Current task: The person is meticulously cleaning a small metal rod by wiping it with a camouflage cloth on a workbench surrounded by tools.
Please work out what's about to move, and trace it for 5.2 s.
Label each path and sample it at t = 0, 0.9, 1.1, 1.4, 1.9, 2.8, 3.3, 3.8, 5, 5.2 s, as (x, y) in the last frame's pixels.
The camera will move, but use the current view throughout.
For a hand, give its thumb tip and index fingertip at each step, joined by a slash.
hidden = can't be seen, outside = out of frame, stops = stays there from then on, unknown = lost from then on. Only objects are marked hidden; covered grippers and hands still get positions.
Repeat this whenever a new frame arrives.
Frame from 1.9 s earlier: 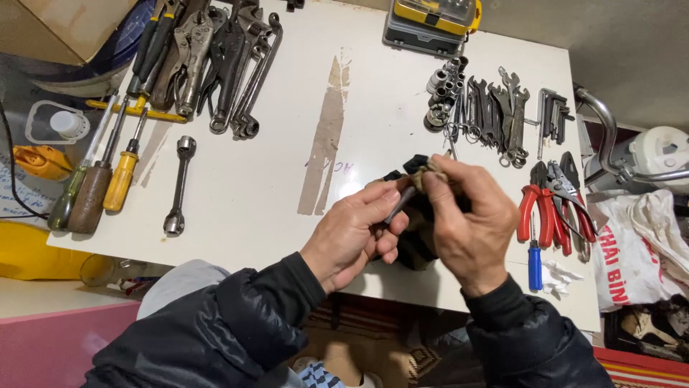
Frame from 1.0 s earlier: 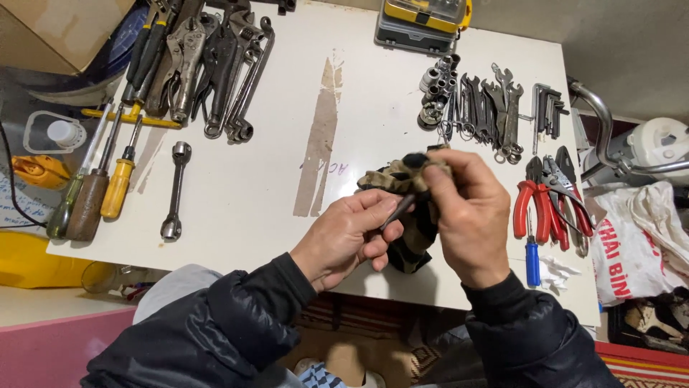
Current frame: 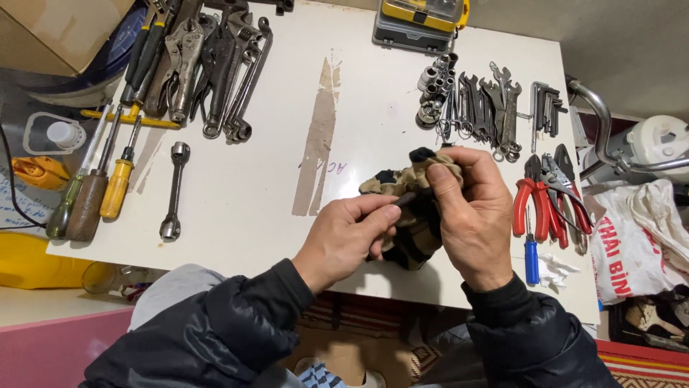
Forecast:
small dark metal rod: (402, 200) (403, 201) (395, 187) (393, 192) (391, 187) (395, 189) (395, 188) (400, 196) (406, 203) (395, 201)
camouflage cloth: (415, 213) (416, 226) (414, 226) (401, 231) (394, 235) (393, 239) (391, 239) (406, 232) (418, 220) (399, 234)
left hand: (392, 210)/(401, 203) (391, 202)/(402, 204) (381, 191)/(397, 195) (386, 193)/(401, 192) (385, 192)/(396, 191) (392, 201)/(397, 190) (388, 195)/(404, 197) (391, 198)/(410, 203) (396, 206)/(412, 201) (390, 203)/(407, 212)
right hand: (436, 162)/(436, 153) (436, 157)/(424, 158) (444, 162)/(439, 149) (411, 177)/(408, 163) (407, 192)/(395, 178) (406, 196)/(393, 189) (404, 201)/(390, 190) (424, 181)/(418, 168) (445, 165)/(449, 157) (403, 192)/(408, 183)

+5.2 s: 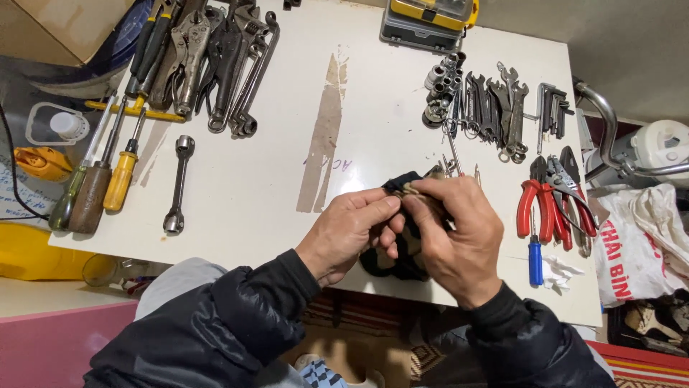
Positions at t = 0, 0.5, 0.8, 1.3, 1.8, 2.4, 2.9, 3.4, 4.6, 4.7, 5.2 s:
small dark metal rod: (403, 198) (413, 199) (404, 202) (399, 213) (391, 210) (410, 191) (422, 206) (411, 203) (406, 200) stops
camouflage cloth: (407, 232) (423, 222) (410, 231) (416, 219) (415, 220) (431, 211) (433, 220) (421, 226) (422, 217) (423, 216) (417, 232)
left hand: (398, 200)/(414, 210) (404, 203)/(421, 197) (400, 200)/(418, 197) (399, 204)/(420, 203) (400, 211)/(417, 213) (396, 201)/(412, 196) (410, 213)/(430, 215) (404, 208)/(412, 205) (396, 197)/(401, 223) (396, 197)/(400, 222) (406, 204)/(396, 216)
right hand: (412, 190)/(417, 180) (443, 168)/(447, 159) (416, 181)/(420, 176) (427, 187)/(428, 176) (415, 197)/(411, 187) (479, 154)/(476, 150) (482, 149)/(482, 152) (441, 180)/(442, 165) (464, 166)/(467, 152) (472, 164)/(469, 151) (426, 193)/(418, 186)

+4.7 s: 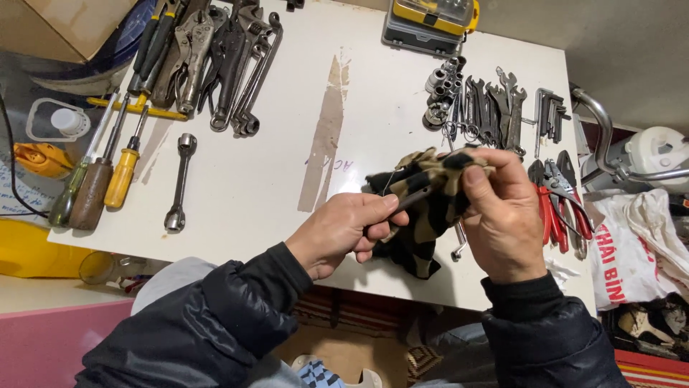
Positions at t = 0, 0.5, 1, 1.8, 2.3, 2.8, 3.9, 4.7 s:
small dark metal rod: (406, 200) (405, 203) (398, 212) (399, 212) (393, 220) (406, 214) (397, 199) (399, 188)
camouflage cloth: (424, 216) (418, 231) (408, 234) (408, 238) (402, 249) (415, 240) (405, 240) (400, 242)
left hand: (397, 196)/(400, 221) (407, 203)/(397, 215) (393, 209)/(392, 235) (394, 201)/(393, 225) (395, 205)/(395, 235) (402, 213)/(406, 216) (394, 196)/(409, 203) (388, 185)/(404, 198)
right hand: (473, 164)/(470, 152) (427, 193)/(418, 186) (418, 209)/(413, 199) (409, 210)/(400, 192) (406, 212)/(401, 203) (416, 187)/(416, 190) (402, 196)/(403, 182) (411, 205)/(403, 192)

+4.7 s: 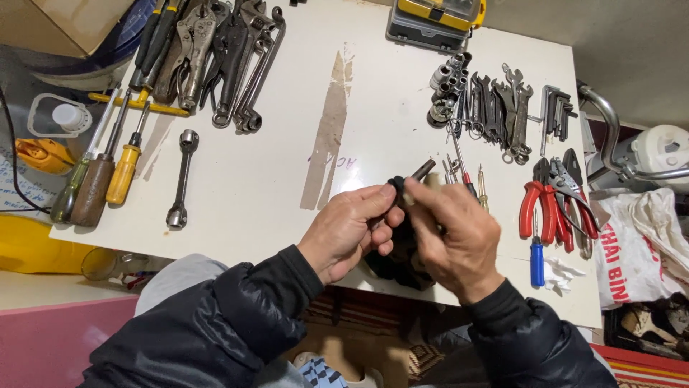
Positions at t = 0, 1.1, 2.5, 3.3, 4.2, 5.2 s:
small dark metal rod: (404, 188) (418, 203) (409, 194) (402, 202) (399, 200) (398, 206)
camouflage cloth: (404, 242) (433, 218) (412, 229) (428, 217) (426, 223) (418, 225)
left hand: (393, 184)/(408, 198) (409, 202)/(427, 209) (397, 198)/(418, 195) stops
right hand: (416, 204)/(408, 192) (476, 153)/(471, 141) (411, 201)/(407, 193) (451, 169)/(451, 153) (442, 177)/(437, 167) (426, 186)/(420, 177)

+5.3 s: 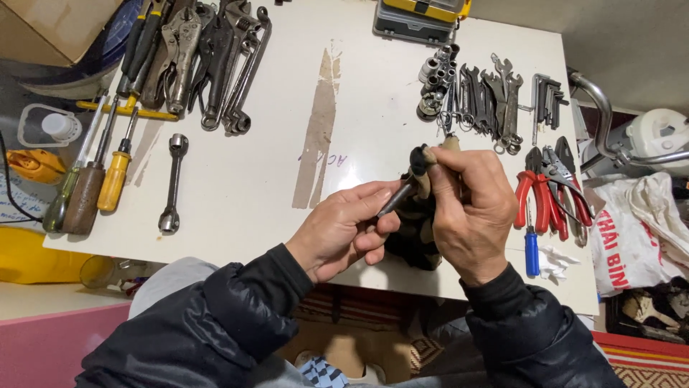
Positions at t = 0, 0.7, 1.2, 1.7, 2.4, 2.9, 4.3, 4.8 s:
small dark metal rod: (394, 199) (393, 200) (390, 194) (397, 198) (397, 208) (411, 205) (400, 212) (403, 204)
camouflage cloth: (417, 216) (408, 220) (398, 220) (421, 211) (418, 219) (425, 224) (416, 234) (414, 237)
left hand: (387, 192)/(410, 188) (390, 192)/(412, 192) (386, 190)/(407, 191) (391, 194)/(415, 191) (394, 198)/(417, 200) (403, 213)/(413, 203) (396, 200)/(406, 224) (395, 207)/(394, 209)
right hand: (437, 161)/(432, 148) (419, 175)/(415, 166) (400, 194)/(393, 186) (442, 159)/(431, 149) (433, 175)/(428, 156) (444, 163)/(435, 156) (431, 186)/(419, 177) (430, 178)/(417, 185)

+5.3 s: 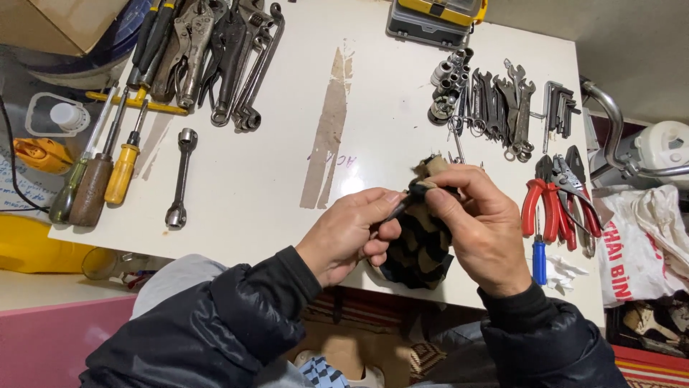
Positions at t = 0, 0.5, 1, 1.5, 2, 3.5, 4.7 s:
small dark metal rod: (396, 209) (407, 202) (396, 194) (397, 198) (404, 205) (415, 209) (423, 228)
camouflage cloth: (420, 232) (429, 228) (407, 238) (410, 240) (420, 235) (427, 236) (434, 247)
left hand: (396, 194)/(410, 205) (400, 202)/(415, 206) (391, 188)/(411, 190) (390, 188)/(414, 192) (400, 193)/(420, 190) (412, 211)/(431, 216) (419, 222)/(435, 238)
right hand: (432, 188)/(430, 178) (461, 169)/(463, 158) (397, 206)/(397, 196) (413, 193)/(409, 184) (436, 179)/(434, 171) (448, 183)/(436, 177) (466, 189)/(450, 204)

